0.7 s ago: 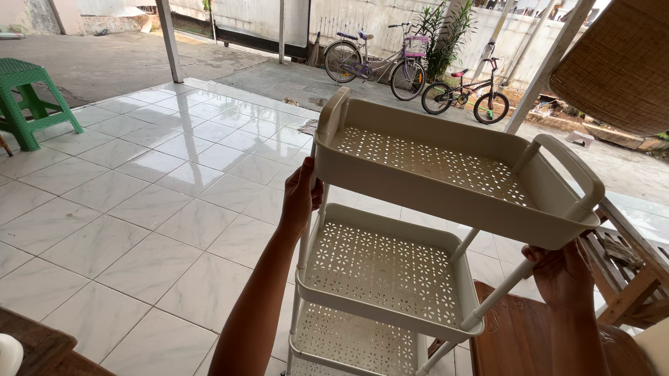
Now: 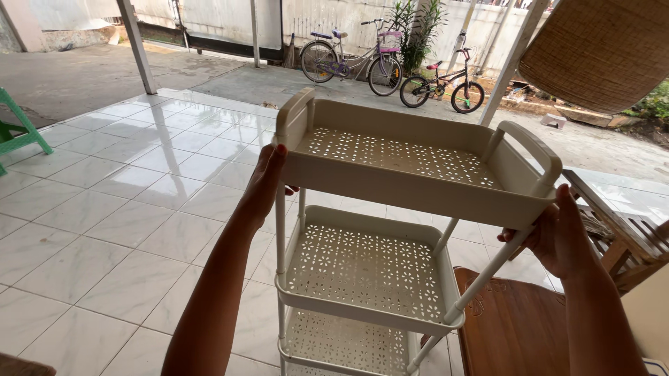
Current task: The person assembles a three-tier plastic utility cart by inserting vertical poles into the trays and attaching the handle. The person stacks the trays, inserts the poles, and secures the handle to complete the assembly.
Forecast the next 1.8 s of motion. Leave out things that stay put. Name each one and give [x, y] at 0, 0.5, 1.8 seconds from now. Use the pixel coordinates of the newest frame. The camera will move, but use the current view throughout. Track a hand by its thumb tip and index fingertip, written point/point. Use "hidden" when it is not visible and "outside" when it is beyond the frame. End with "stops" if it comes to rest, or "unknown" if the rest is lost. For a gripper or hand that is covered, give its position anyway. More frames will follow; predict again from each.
cream plastic cart tray with two handles: [410, 162] [400, 161] [414, 137]
left hand: [279, 144]/[289, 150] [272, 140]/[273, 153] [271, 121]/[288, 135]
right hand: [569, 182]/[511, 212] [544, 192]/[513, 202] [559, 148]/[520, 167]

